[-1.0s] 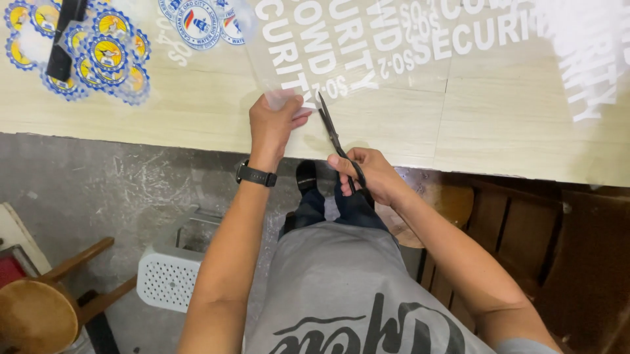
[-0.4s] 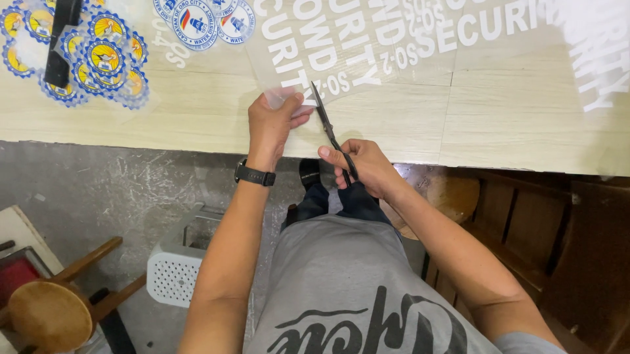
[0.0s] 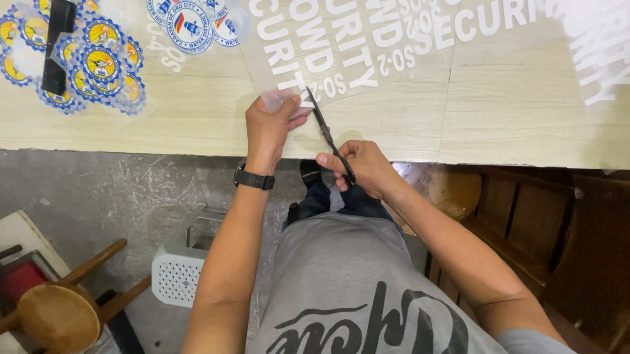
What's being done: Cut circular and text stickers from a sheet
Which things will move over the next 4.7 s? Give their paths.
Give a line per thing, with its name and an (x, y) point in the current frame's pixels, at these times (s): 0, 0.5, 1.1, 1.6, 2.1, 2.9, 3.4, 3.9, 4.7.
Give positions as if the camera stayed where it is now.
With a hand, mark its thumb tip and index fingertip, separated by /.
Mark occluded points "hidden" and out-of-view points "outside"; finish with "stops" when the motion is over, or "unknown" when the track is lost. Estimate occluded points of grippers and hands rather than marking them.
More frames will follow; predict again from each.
black scissors: (329, 138) (329, 136) (325, 132) (324, 134) (335, 136) (369, 144) (368, 144) (372, 141) (375, 147)
translucent COWD SECURITY sticker sheet: (313, 41) (315, 45) (316, 50) (316, 49) (323, 52) (325, 74) (320, 78) (322, 80) (318, 67)
left hand: (298, 96)/(291, 93) (299, 98)/(292, 96) (300, 101)/(293, 98) (300, 102)/(293, 99) (276, 72)/(268, 81) (336, 152)/(333, 154) (337, 154)/(334, 156) (338, 157)/(334, 159) (302, 127)/(293, 127)
right hand: (317, 154)/(335, 164) (319, 144)/(333, 162) (314, 146)/(331, 161) (311, 148)/(328, 162) (326, 154)/(346, 164) (359, 158)/(361, 174) (356, 158)/(362, 175) (356, 154)/(366, 170) (376, 161)/(381, 174)

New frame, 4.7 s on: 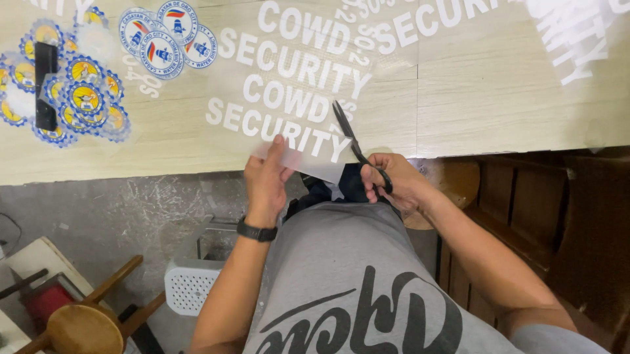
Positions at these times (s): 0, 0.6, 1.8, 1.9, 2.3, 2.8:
black scissors: (357, 149) (359, 148) (354, 138) (353, 139) (348, 133) (339, 123)
translucent COWD SECURITY sticker sheet: (292, 77) (311, 88) (324, 94) (323, 93) (326, 98) (321, 102)
left hand: (282, 137)/(276, 137) (284, 128)/(262, 111) (304, 134)/(273, 115) (304, 134)/(274, 115) (305, 138)/(275, 116) (307, 141)/(275, 119)
right hand: (358, 163)/(367, 175) (358, 159)/(374, 175) (349, 155)/(364, 164) (349, 159)/(365, 164) (341, 149)/(355, 158) (333, 141)/(349, 148)

